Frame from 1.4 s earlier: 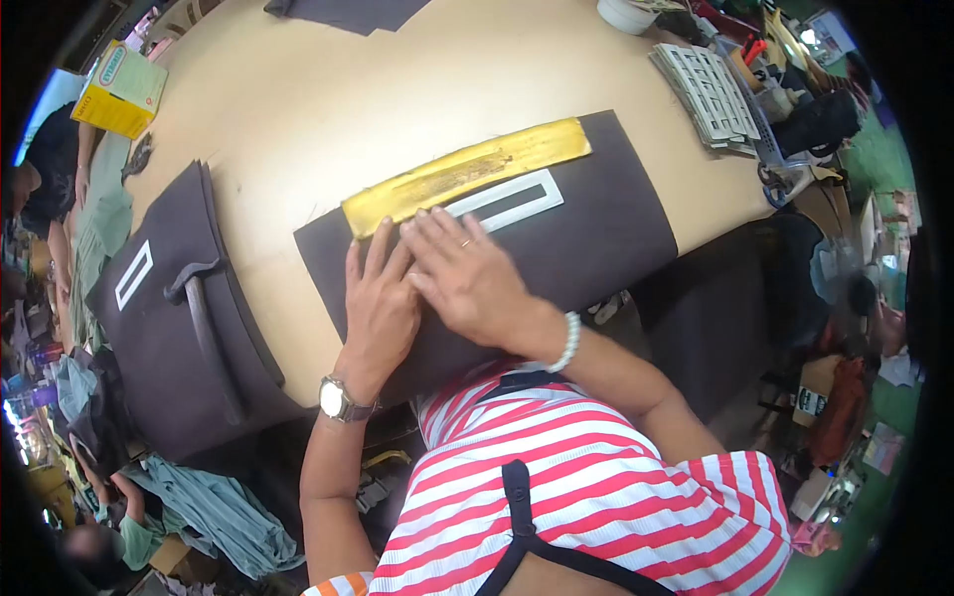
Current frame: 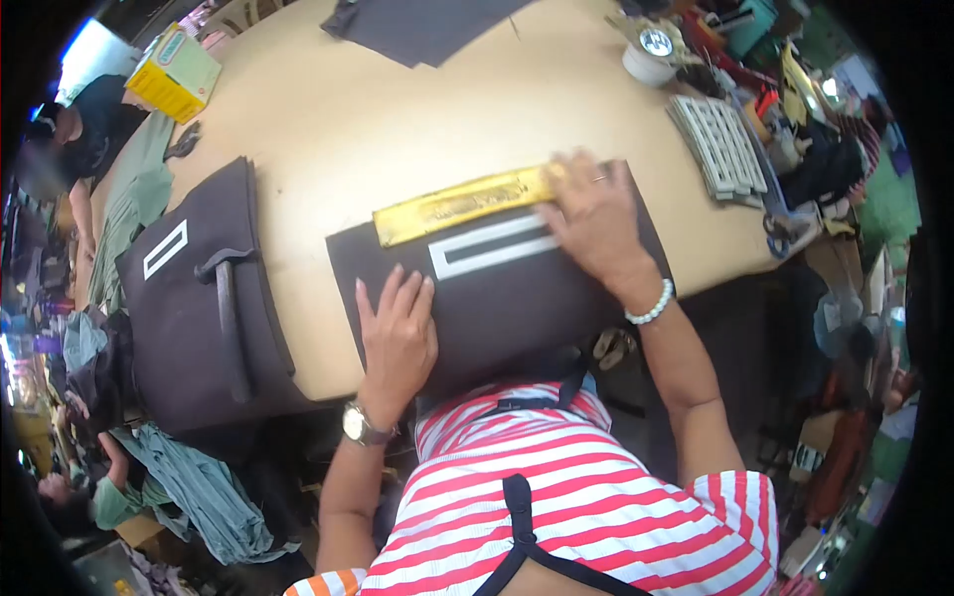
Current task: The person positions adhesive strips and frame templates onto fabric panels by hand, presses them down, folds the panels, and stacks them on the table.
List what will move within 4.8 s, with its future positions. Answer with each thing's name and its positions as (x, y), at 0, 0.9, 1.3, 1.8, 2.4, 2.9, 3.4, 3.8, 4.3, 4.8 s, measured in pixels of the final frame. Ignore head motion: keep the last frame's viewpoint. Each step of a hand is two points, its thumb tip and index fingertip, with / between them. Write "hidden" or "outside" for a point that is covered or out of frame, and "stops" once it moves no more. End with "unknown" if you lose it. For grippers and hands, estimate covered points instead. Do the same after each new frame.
yellow template strip: (470, 200) (660, 142) stops
dark fabric panel: (499, 305) (299, 365) (204, 378) (214, 322) (201, 332) (199, 312) stops
dark fabric panel: hidden hidden hidden hidden hidden hidden hidden hidden (727, 385) (723, 356)
white rectangular frame: (499, 244) (272, 327) (121, 300) (163, 255) stops
hammer: (228, 316) (228, 316) hidden hidden hidden (265, 291) (180, 283) (226, 322) stops
left hand: (420, 311)/(428, 280) (214, 450)/(192, 435) (98, 360)/(81, 342) (139, 306)/(131, 292) (184, 236)/(166, 234) (190, 233)/(169, 232) (198, 247)/(188, 230) (174, 247)/(178, 228) (304, 227)/(286, 173) (435, 285)/(410, 238)
right hand: (540, 202)/(546, 178) (453, 187)/(467, 181) (193, 236)/(202, 221) (227, 202)/(227, 200) (235, 212)/(223, 188) (267, 240)/(241, 205) (206, 275)/(180, 260) (413, 330)/(412, 266) (684, 306)/(702, 300) (765, 340)/(762, 331)

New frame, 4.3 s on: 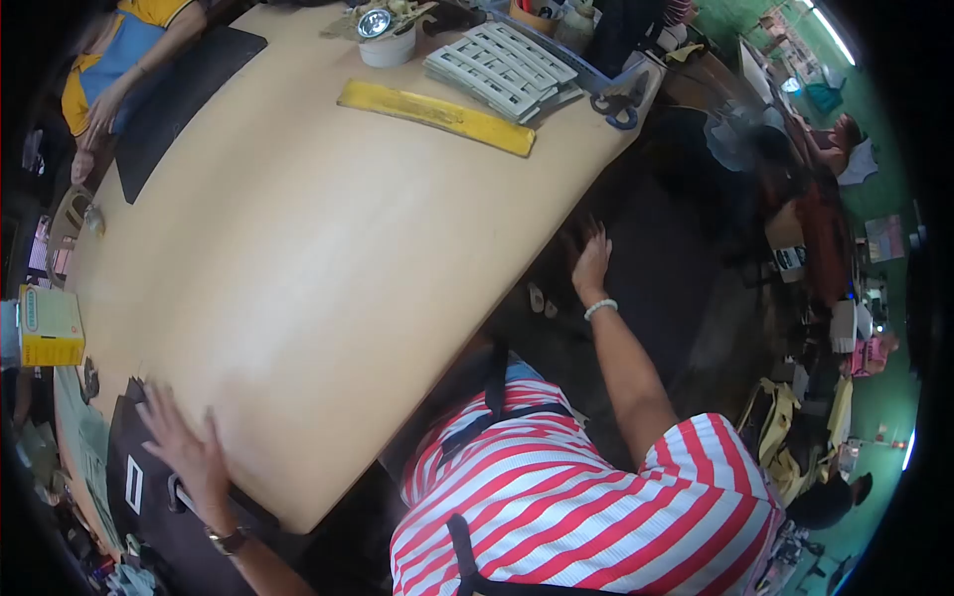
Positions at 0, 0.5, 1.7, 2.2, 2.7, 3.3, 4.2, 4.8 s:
yellow template strip: (437, 113) (437, 113) (437, 113) (437, 113) (447, 115) (208, 299) (293, 301) (288, 292)
dark fabric panel: (656, 276) (634, 253) (356, 349) (356, 323) (343, 300) (358, 333) (385, 336) (385, 336)
left hand: (199, 412)/(157, 384) (301, 407)/(258, 384) (279, 442)/(247, 414) (256, 420)/(225, 395) (411, 361)/(343, 316) (414, 376)/(366, 334) (274, 396)/(245, 384) (274, 390)/(243, 376)
right hand: (566, 235)/(580, 217) (667, 209)/(660, 202) (416, 227)/(433, 190) (336, 135)/(332, 115) (371, 106)/(380, 83) (199, 266)/(163, 249) (381, 225)/(373, 199) (382, 235)/(364, 208)

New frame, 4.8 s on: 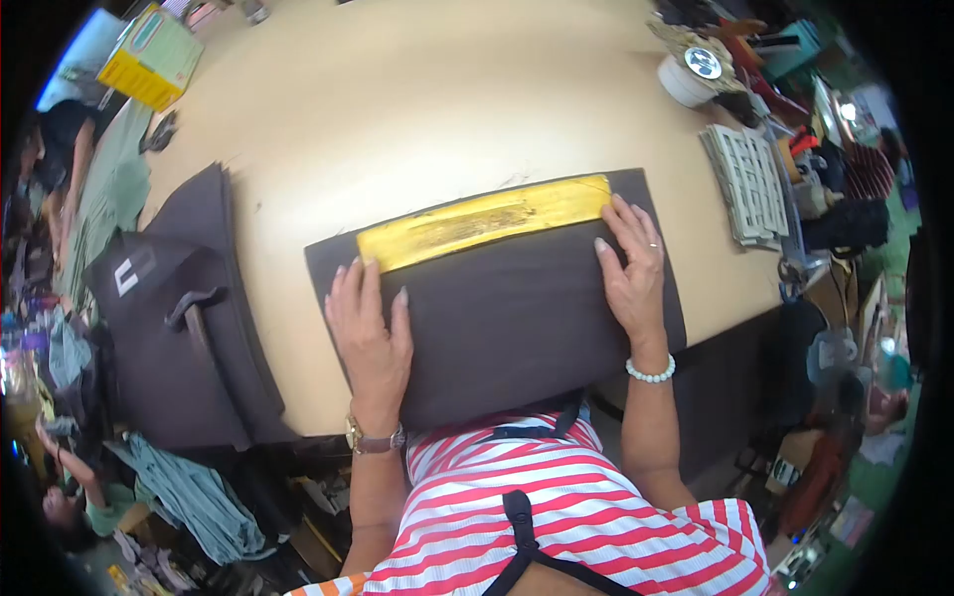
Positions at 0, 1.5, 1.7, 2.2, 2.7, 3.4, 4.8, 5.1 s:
white rectangular frame: hidden hidden hidden hidden (744, 183) (678, 162) (500, 261) (499, 260)
left hand: (396, 296)/(373, 261) (398, 299)/(379, 263) (396, 299)/(377, 263) (395, 296)/(379, 263) (398, 279)/(401, 242) (405, 262)/(408, 240) (415, 274)/(398, 240) (416, 273)/(400, 238)
right hand: (604, 245)/(607, 209) (602, 240)/(608, 207) (600, 239)/(606, 205) (595, 234)/(604, 210) (747, 225)/(762, 215) (714, 239)/(713, 227) (572, 238)/(594, 207) (570, 238)/(587, 215)

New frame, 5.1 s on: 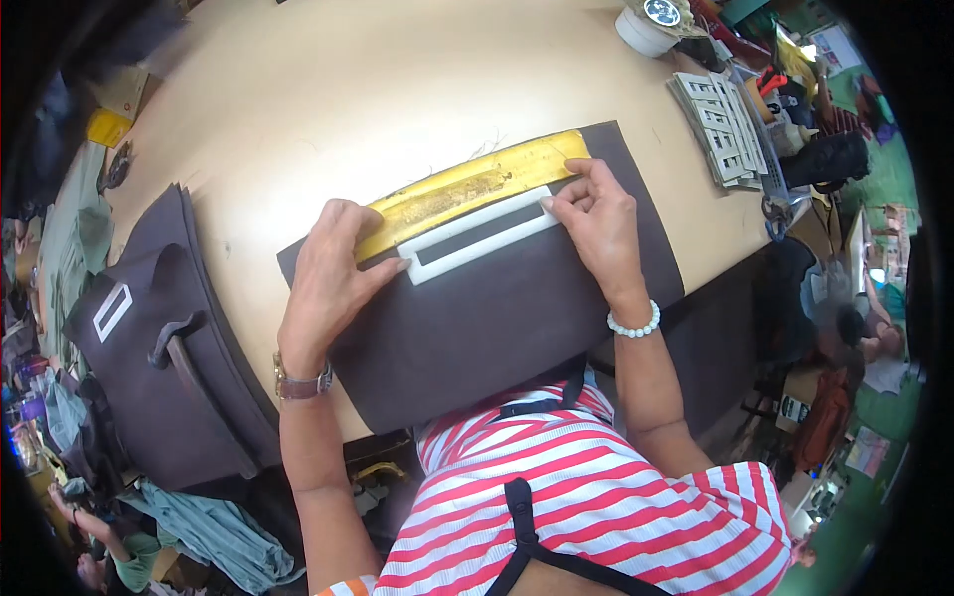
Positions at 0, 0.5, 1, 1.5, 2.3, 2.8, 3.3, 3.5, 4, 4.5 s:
yellow template strip: (470, 188) (470, 188) (470, 188) (470, 188) (657, 146) (660, 156) stops
dark fabric panel: (157, 380) (157, 380) (157, 380) (157, 380) (157, 380) (192, 392) (173, 366) (174, 352) (183, 368) (157, 409)
white rectangular frame: (112, 311) (112, 311) (112, 311) (112, 311) (112, 311) (133, 357) (107, 323) (117, 304) (109, 317) (109, 317)
left hand: (393, 260)/(372, 226) (392, 302)/(417, 267) (381, 309)/(420, 275) (387, 320)/(411, 279) (375, 316)/(335, 281) (127, 320)/(119, 300) (94, 296)/(91, 294) (96, 269)/(91, 266) (168, 194)/(146, 173) (345, 313)/(334, 321)
right hand: (549, 200)/(563, 174) (428, 292)/(399, 251) (569, 213)/(559, 174) (562, 251)/(560, 218) (657, 165)/(671, 146) (619, 191)/(640, 172) (621, 190)/(640, 172) (622, 190)/(640, 172) (620, 191)/(641, 171) (632, 186)/(644, 189)

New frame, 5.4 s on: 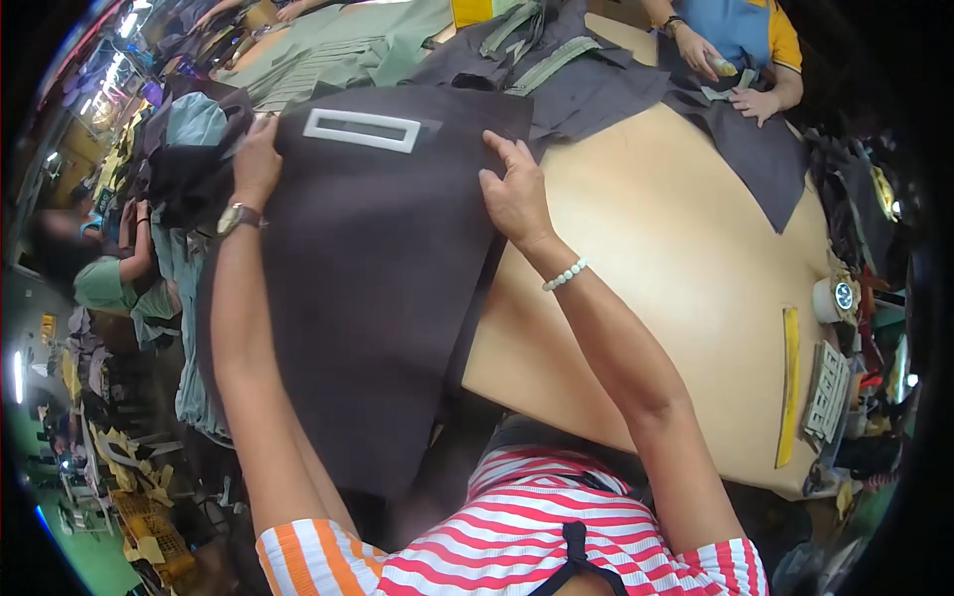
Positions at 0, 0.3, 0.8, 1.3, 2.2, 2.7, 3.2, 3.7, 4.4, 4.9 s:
dark fabric panel: (373, 268) (392, 231) (404, 234) (413, 232) stops
dark fabric panel: hidden hidden hidden hidden hidden hidden (700, 560) (700, 560) (740, 554) (711, 401)
white rectangular frame: (362, 130) (375, 107) (395, 130) stops
hammer: hidden hidden hidden hidden (439, 159) (449, 189) stops
left hand: (265, 144)/(275, 114) (281, 114)/(284, 77) (368, 130)/(341, 116) (438, 129)/(401, 110) (444, 133)/(401, 111) (422, 128)/(402, 112) (379, 108)/(385, 81) (710, 408)/(743, 363) (725, 522)/(757, 462) (672, 354)/(666, 320)
right hand: (482, 169)/(485, 135) (499, 160)/(503, 125) (497, 165)/(502, 134) (504, 224)/(512, 150) (465, 167)/(468, 119) (505, 189)/(521, 148) (707, 507)/(727, 505) (728, 486)/(745, 490) (765, 564)/(769, 543) (761, 328)/(777, 301)

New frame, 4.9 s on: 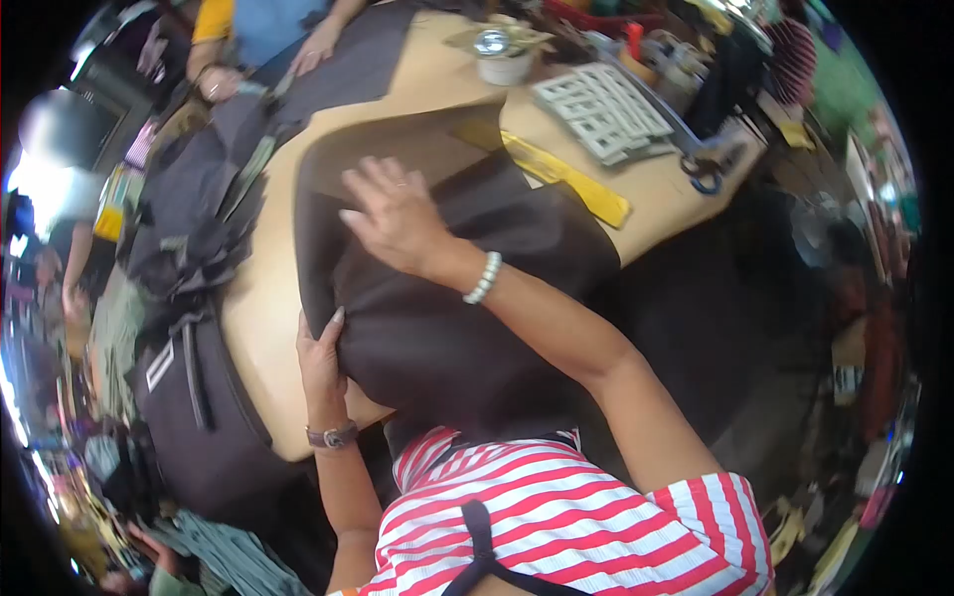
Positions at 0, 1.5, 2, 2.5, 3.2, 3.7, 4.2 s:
yellow template strip: (552, 168) (529, 155) (374, 286) (381, 290) (386, 278) stops
dark fabric panel: (447, 283) (409, 328) stops
left hand: (341, 314)/(328, 295) (467, 392)/(445, 336) (482, 381)/(448, 324) (341, 361)/(299, 338) (343, 357)/(312, 334) stops
right hand: (345, 221)/(353, 176) (568, 184)/(579, 160) (404, 228)/(392, 200) (468, 239)/(474, 209) (466, 238)/(464, 222) stops

